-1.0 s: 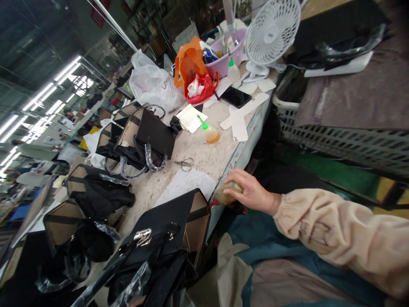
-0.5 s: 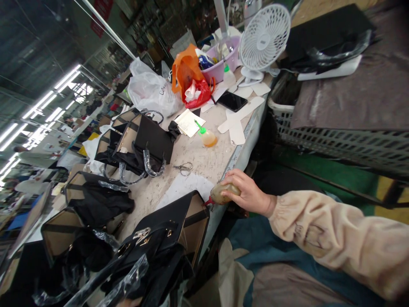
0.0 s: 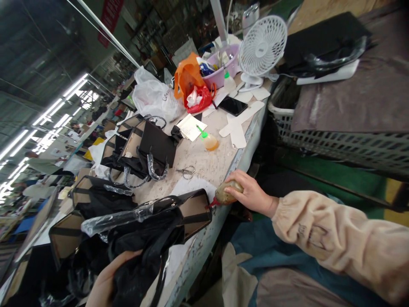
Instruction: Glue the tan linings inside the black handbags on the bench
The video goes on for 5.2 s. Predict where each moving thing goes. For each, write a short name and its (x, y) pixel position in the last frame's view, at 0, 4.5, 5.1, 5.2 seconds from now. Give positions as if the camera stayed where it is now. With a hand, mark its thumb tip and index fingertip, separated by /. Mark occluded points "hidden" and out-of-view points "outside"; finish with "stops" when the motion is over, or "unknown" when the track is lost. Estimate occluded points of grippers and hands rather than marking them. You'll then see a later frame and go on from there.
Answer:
black handbag with tan lining: (153, 235) hidden (173, 195) (173, 196)
glue squeeze bottle with red nozzle: (228, 193) (221, 168) (223, 176) (223, 175)
right hand: (226, 189)/(226, 184) (224, 168)/(222, 163) (225, 176)/(221, 171) (226, 175)/(222, 169)

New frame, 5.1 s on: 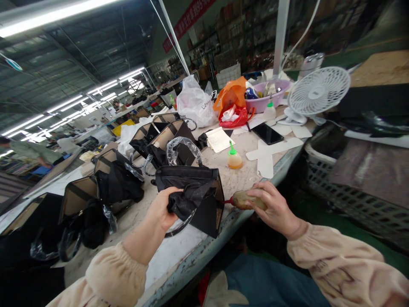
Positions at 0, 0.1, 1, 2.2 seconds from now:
right hand: (249, 201)/(247, 195) (250, 200)/(249, 193) (252, 195)/(253, 189) (248, 196)/(249, 193)

